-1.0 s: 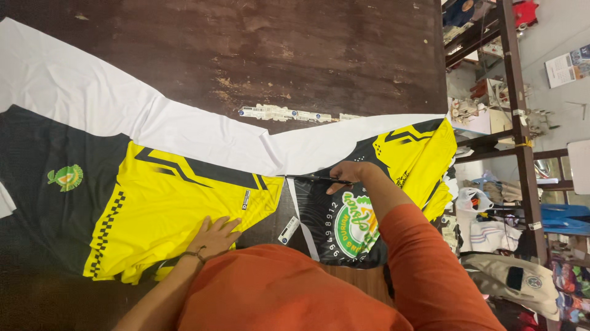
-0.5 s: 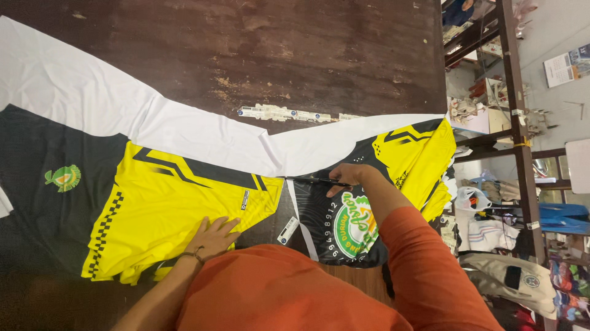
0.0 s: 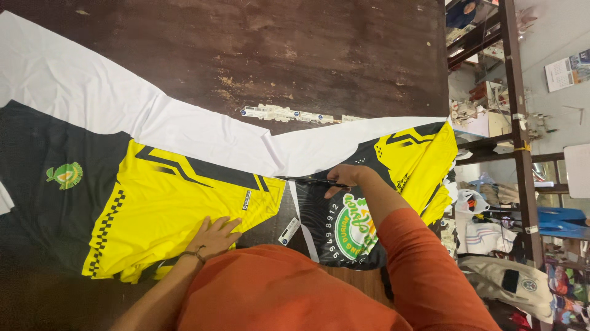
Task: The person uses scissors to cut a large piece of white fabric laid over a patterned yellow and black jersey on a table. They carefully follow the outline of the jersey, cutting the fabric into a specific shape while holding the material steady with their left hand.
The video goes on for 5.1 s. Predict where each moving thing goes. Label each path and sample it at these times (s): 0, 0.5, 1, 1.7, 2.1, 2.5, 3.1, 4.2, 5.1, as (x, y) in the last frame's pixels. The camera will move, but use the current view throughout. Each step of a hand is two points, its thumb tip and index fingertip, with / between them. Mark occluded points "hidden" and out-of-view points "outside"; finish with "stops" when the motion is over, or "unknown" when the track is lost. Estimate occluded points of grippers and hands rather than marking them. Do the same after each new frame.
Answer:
black scissors: (317, 181) (310, 182) (302, 181) (292, 184) (282, 182) (274, 180) (266, 177) (245, 173) (224, 170)
right hand: (327, 198)/(337, 189) (321, 199)/(330, 190) (308, 199)/(318, 192) (296, 200)/(305, 193) (285, 200)/(296, 193) (276, 197)/(287, 190) (266, 194)/(279, 188) (245, 192)/(260, 187) (218, 181)/(238, 182)

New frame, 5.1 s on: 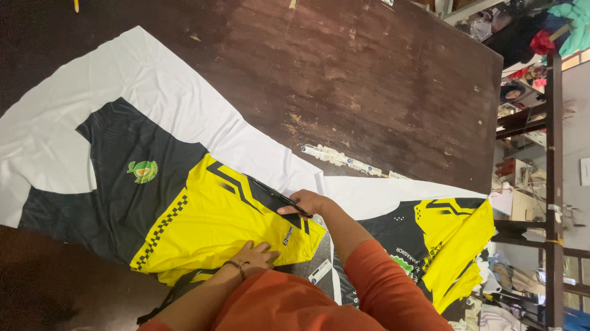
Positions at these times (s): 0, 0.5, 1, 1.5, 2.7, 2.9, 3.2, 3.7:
black scissors: (283, 200) (301, 218) (301, 232) (276, 214) (262, 203) (260, 202) (254, 197) (247, 192)
white fabric with yellow and black jersey print: (240, 200) (236, 199) (236, 216) (230, 210) (226, 209) stops
left hand: (271, 274)/(272, 270) (180, 221)/(166, 198) (185, 248)/(182, 221) (192, 251)/(194, 225) (190, 251)/(190, 224) (190, 251)/(190, 225) (187, 248)/(188, 224) (199, 234)/(207, 212)
right hand: (278, 210)/(290, 213) (295, 236)/(304, 232) (304, 254)/(318, 252) (270, 229)/(286, 226) (255, 213)/(266, 216) (255, 214)/(267, 215) (249, 208)/(262, 210) (245, 210)/(262, 205)

